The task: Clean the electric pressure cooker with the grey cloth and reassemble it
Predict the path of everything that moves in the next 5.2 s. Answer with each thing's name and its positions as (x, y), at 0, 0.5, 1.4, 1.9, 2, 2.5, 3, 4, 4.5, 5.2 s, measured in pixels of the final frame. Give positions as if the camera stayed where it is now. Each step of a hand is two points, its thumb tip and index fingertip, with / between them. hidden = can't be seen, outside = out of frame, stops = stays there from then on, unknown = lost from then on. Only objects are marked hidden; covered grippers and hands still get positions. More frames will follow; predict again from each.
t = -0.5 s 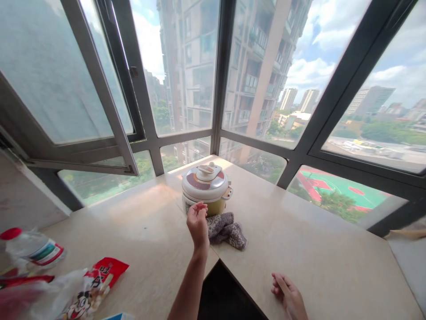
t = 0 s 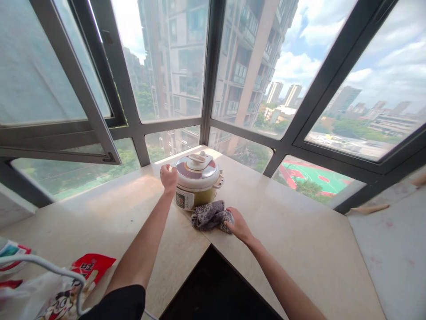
grey patterned cloth: (212, 216) (217, 216) (351, 290) (389, 318) outside outside outside outside stops
yellow and white pressure cooker body: (197, 192) (197, 192) (197, 192) (197, 192) (197, 192) (197, 192) (197, 192) (195, 194) (202, 201) (265, 234)
white and maroon cooker lid: (197, 169) (197, 169) (197, 169) (197, 169) (197, 169) (197, 169) (197, 169) (196, 170) (203, 176) (272, 205)
left hand: (173, 169)/(170, 165) (173, 167)/(171, 167) (323, 286)/(316, 273) outside/(375, 314) outside/(386, 316) outside/(367, 313) (290, 255)/(287, 259) unknown
right hand: (226, 223)/(224, 210) (226, 224)/(225, 212) (346, 291)/(351, 291) outside/(374, 319) outside outside/(374, 313) outside/(372, 313) (220, 176)/(221, 186) (231, 183)/(234, 192) (314, 220)/(318, 233)

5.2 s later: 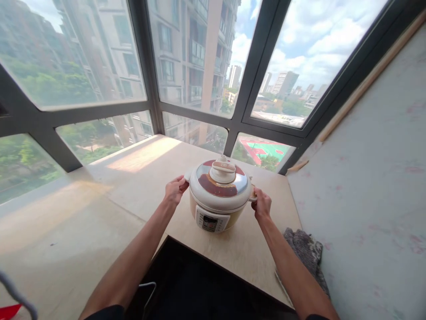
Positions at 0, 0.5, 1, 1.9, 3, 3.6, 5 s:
yellow and white pressure cooker body: (217, 212) (236, 221) (235, 220) (237, 218) (240, 212) stops
white and maroon cooker lid: (221, 182) (243, 191) stops
left hand: (187, 179)/(184, 176) (209, 184)/(207, 183) (214, 177)/(211, 182) (211, 178)/(210, 185) (210, 179)/(211, 187) (210, 180)/(211, 185) (217, 173)/(216, 179)
right hand: (254, 187)/(258, 197) (282, 198)/(284, 210) (282, 196)/(279, 207) (283, 199)/(279, 208) (264, 180)/(269, 169) (232, 177)/(242, 175) (235, 177)/(242, 175)

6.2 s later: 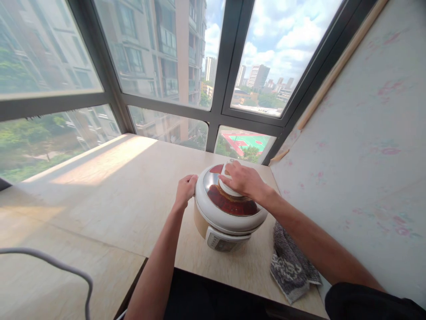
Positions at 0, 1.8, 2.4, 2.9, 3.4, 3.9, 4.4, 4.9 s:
yellow and white pressure cooker body: (225, 228) (225, 228) (225, 228) (225, 228) (225, 228) (225, 228) (225, 228) (218, 218)
white and maroon cooker lid: (230, 195) (272, 146) (261, 176) (261, 177) (258, 178) (261, 181) (263, 187) (263, 187)
black and copper inner pot: hidden (231, 195) (231, 195) (231, 195) (231, 195) (231, 195) (231, 195) (222, 195)
left hand: (196, 177)/(198, 184) (198, 177)/(196, 185) (198, 176)/(196, 183) (198, 176)/(197, 182) (199, 175)/(198, 180) (199, 175)/(198, 180) (200, 176)/(198, 181) (190, 176)/(188, 181)
right hand: (219, 177)/(227, 173) (273, 130)/(275, 142) (264, 162)/(267, 165) (261, 167)/(266, 169) (257, 171)/(261, 171) (255, 174)/(257, 174) (259, 171)/(255, 175) (265, 185)/(262, 185)

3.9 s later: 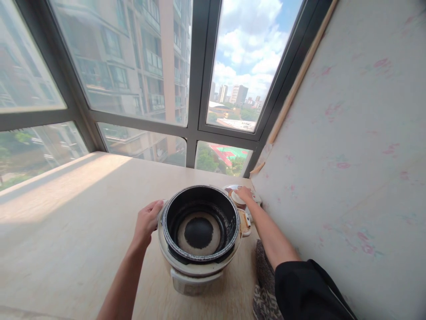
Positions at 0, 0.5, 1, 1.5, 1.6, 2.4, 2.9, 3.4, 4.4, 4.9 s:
yellow and white pressure cooker body: (198, 251) (198, 251) (187, 252) (149, 250) (146, 250) (141, 257) stops
black and copper inner pot: (200, 224) (200, 224) (190, 225) (149, 221) (146, 223) (134, 233) (129, 228) (214, 217) (246, 266) (240, 257)
left hand: (165, 202)/(167, 206) (166, 202)/(167, 207) (154, 203)/(153, 209) (115, 200)/(114, 208) (114, 200)/(113, 208) (88, 210)/(90, 220) (63, 208)/(71, 207) (113, 203)/(133, 182) (216, 276)/(211, 259) (214, 267)/(209, 253)
right hand: (234, 190)/(237, 190) (236, 188)/(233, 192) (239, 205)/(237, 205) (201, 204)/(203, 202) (196, 205)/(199, 203) (180, 205)/(183, 206) (197, 185)/(196, 186) (271, 177)/(265, 170) (271, 236)/(271, 230) (262, 228)/(261, 226)

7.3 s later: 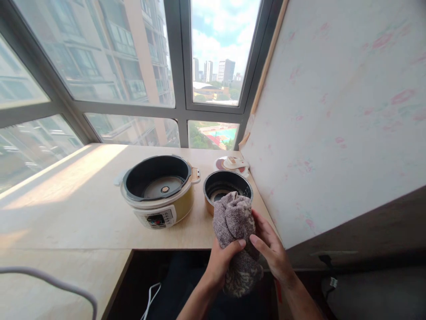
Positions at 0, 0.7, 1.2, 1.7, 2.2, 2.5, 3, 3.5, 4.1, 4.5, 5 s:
grey patterned cloth: (237, 240) (220, 229) (201, 232) (201, 197) (220, 214) (209, 219) (206, 219) (202, 199) (201, 176) (167, 148) (147, 150)
left hand: (243, 240)/(237, 224) (241, 240)/(239, 228) (204, 225)/(204, 215) (192, 207)/(192, 203) (219, 201)/(218, 192) (221, 210)/(216, 202) (211, 209)/(215, 204) (201, 193)/(211, 189) (193, 164)/(214, 168) (174, 158)/(188, 156) (141, 157)/(168, 153)
right hand: (253, 234)/(252, 210) (234, 234)/(233, 211) (229, 198)/(225, 195) (235, 181)/(237, 177) (233, 193)/(224, 179) (224, 216)/(217, 189) (222, 216)/(211, 203) (221, 193)/(208, 176) (218, 183)/(208, 175) (189, 159)/(189, 153) (169, 162)/(170, 163)

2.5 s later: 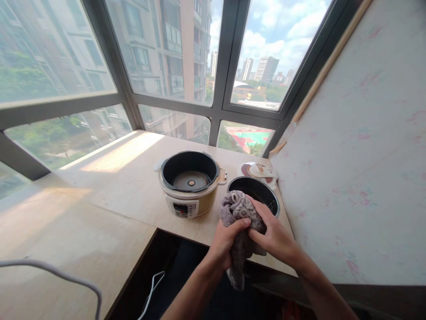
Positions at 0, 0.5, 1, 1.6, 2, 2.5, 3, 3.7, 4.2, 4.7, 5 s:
grey patterned cloth: (241, 227) (241, 229) (240, 214) (243, 200) (220, 170) (201, 164) (201, 166) (193, 156) (197, 169) (180, 177) (181, 186)
left hand: (249, 219)/(242, 208) (239, 216)/(241, 211) (231, 197)/(240, 195) (229, 168)/(248, 175) (211, 157)/(223, 157) (182, 151)/(204, 151) (177, 156)/(201, 156) (160, 147)/(186, 147) (158, 158)/(156, 156) (163, 158)/(167, 161) (163, 158)/(165, 159)
right hand: (249, 225)/(245, 196) (249, 225)/(236, 208) (249, 202)/(240, 181) (249, 192)/(238, 180) (221, 160)/(223, 154) (205, 160)/(204, 161) (201, 167)/(201, 157) (194, 163)/(192, 150) (193, 169)/(198, 163) (172, 177)/(178, 168) (183, 195)/(176, 185)

